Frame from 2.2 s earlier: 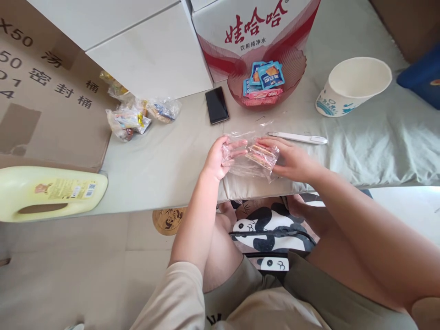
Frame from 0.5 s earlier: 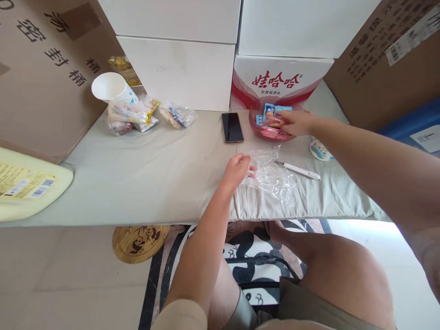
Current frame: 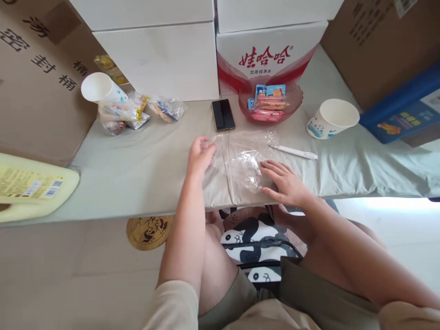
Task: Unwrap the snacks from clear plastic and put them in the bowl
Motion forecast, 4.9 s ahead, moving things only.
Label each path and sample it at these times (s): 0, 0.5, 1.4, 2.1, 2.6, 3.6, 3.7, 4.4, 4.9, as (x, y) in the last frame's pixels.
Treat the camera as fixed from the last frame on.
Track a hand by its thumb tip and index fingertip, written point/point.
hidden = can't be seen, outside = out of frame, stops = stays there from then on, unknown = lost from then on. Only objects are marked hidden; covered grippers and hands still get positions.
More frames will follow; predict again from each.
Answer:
clear plastic bag: (241, 165) (248, 162) (258, 168) (252, 174) (253, 181) (258, 202) (253, 194) (267, 167) (275, 168)
left hand: (216, 146)/(211, 143) (232, 159)/(230, 160) (227, 158)/(223, 165) (227, 168)/(223, 168) (215, 166)/(217, 176) (248, 183)/(248, 165) (246, 168)/(241, 154) (257, 166)/(255, 168) (254, 169)/(253, 166)
right hand: (262, 190)/(257, 171) (272, 180)/(269, 178) (301, 158)/(289, 156) (287, 166)/(282, 152) (293, 162)/(287, 157) (266, 202)/(260, 189) (265, 196)/(263, 195) (273, 170)/(273, 171) (289, 170)/(284, 172)

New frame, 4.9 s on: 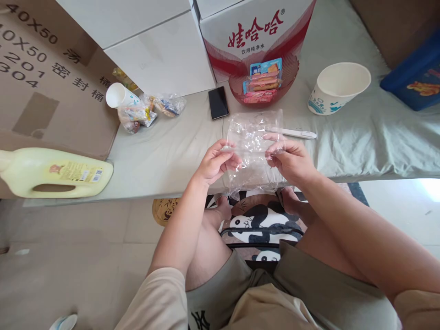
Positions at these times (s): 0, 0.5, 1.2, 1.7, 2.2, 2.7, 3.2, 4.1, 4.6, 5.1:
clear plastic bag: (254, 149) (253, 158) (257, 149) (260, 149) (281, 130) (270, 135) (302, 81) hidden hidden hidden
left hand: (235, 152)/(235, 149) (235, 154)/(232, 144) (245, 150)/(245, 145) (236, 142)/(236, 145) (251, 127)/(247, 126) (272, 127)/(262, 132) (303, 74)/(293, 78) (325, 36)/(322, 51) (176, 136)/(173, 140) (176, 110)/(170, 103)
right hand: (267, 150)/(264, 152) (280, 143)/(272, 138) (259, 148)/(264, 146) (284, 134)/(273, 143) (298, 131)/(303, 133) (285, 132)/(287, 123) (313, 118)/(313, 113) (324, 117)/(323, 113) (251, 141)/(250, 161) (216, 153)/(220, 168)

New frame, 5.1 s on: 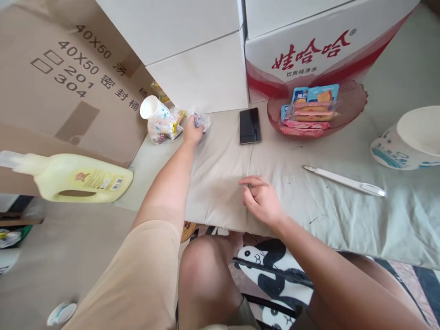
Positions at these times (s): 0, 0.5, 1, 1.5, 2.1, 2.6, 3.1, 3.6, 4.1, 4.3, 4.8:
clear plastic bag: (199, 122) (267, 164) (313, 174) (323, 187) (311, 197) (316, 206) (319, 220) (318, 220) (318, 225) (321, 225) (326, 194)
blue and yellow snack packets: (198, 122) (266, 178) (311, 180) (316, 188) (292, 189) (298, 199) (305, 215) (292, 214) (296, 222) (295, 221) (309, 210)
left hand: (206, 125)/(201, 117) (256, 180)/(245, 166) (313, 196)/(295, 157) (307, 202)/(305, 175) (287, 202)/(293, 179) (292, 211)/(302, 186) (294, 223)/(309, 205) (284, 223)/(295, 200) (287, 229)/(301, 213) (283, 228)/(301, 210) (296, 220)/(305, 188)
right hand: (245, 187)/(247, 207) (284, 173)/(278, 158) (327, 175)/(329, 152) (339, 175)/(335, 161) (362, 187)/(350, 162) (361, 200)/(351, 174) (342, 196)/(332, 191) (367, 188)/(358, 178) (332, 196)/(328, 195) (344, 192)/(337, 191) (330, 207)/(315, 174)

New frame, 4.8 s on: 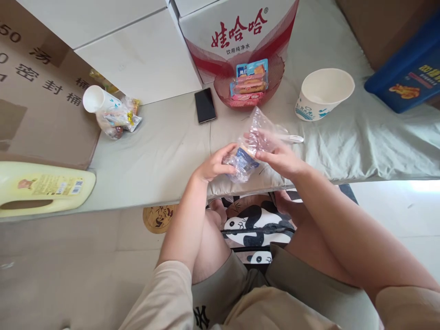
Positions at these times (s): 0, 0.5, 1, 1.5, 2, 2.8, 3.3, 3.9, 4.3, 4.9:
clear plastic bag: (253, 147) (246, 147) (237, 138) (221, 139) (230, 130) (244, 144) (248, 155) (254, 147) (249, 155) (246, 157)
blue and yellow snack packets: (243, 161) (245, 149) (236, 143) (220, 142) (231, 136) (240, 144) (241, 155) (250, 149) (248, 147) (260, 145)
white utility knife: (282, 138) (282, 138) (282, 138) (271, 136) (258, 140) (284, 138) (287, 140) stops
left hand: (238, 172)/(245, 149) (254, 149)/(246, 139) (234, 133)/(236, 133) (222, 140)/(211, 132) (230, 132)/(214, 124) (229, 138)/(219, 129) (214, 134)/(205, 133) (226, 143)/(214, 131) (228, 151)/(223, 151) (224, 147)/(222, 148)
right hand: (253, 154)/(247, 135) (254, 150)/(241, 146) (245, 156)/(230, 155) (276, 140)/(270, 139) (262, 143)/(255, 146) (274, 145)/(268, 133) (292, 128)/(289, 130) (268, 151)/(265, 142) (260, 159)/(250, 152) (253, 157)/(256, 136)

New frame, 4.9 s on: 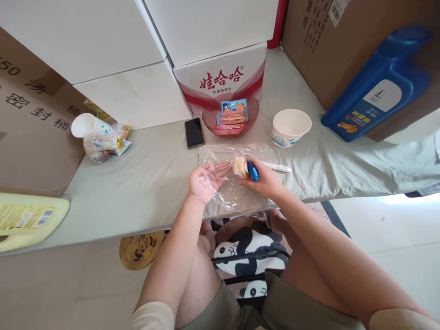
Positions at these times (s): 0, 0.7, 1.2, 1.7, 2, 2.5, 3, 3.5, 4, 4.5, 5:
clear plastic bag: (232, 182) (229, 185) (227, 182) (213, 181) (220, 186) (225, 193) (230, 191) (227, 197) (231, 181) (233, 185) (229, 194)
blue and yellow snack packets: (246, 169) (214, 111) stops
left hand: (211, 173)/(210, 174) (204, 171)/(203, 173) (206, 175)/(203, 172) (157, 162)/(166, 163) (187, 174)/(186, 166) (197, 199)/(200, 180) (209, 195)/(214, 182) (199, 180)/(199, 177) (196, 174)/(190, 164) (201, 172)/(199, 160) (194, 155)/(211, 155)
right hand: (239, 181)/(241, 162) (211, 90)/(218, 98) (244, 188)/(232, 175) (258, 190)/(243, 179) (253, 177)/(249, 177) (263, 190)/(242, 180) (250, 187)/(248, 184) (256, 182)/(256, 181) (260, 169)/(265, 155) (269, 172)/(268, 165) (228, 184)/(236, 186)

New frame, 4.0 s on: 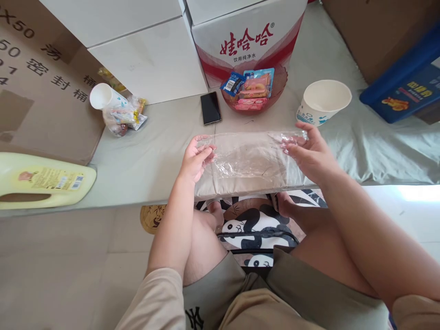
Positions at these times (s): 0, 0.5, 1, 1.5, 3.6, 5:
clear plastic bag: (249, 158) (250, 162) (248, 169) (249, 162) (260, 152) (256, 147)
left hand: (212, 148)/(206, 139) (217, 148)/(215, 136) (213, 126)/(229, 129) (246, 145)/(245, 145) (235, 140)/(237, 146) (251, 142)/(243, 146)
right hand: (282, 145)/(289, 131) (293, 149)/(291, 141) (250, 157)/(255, 161) (258, 144)/(258, 147) (282, 133)/(277, 141) (266, 145)/(269, 136)

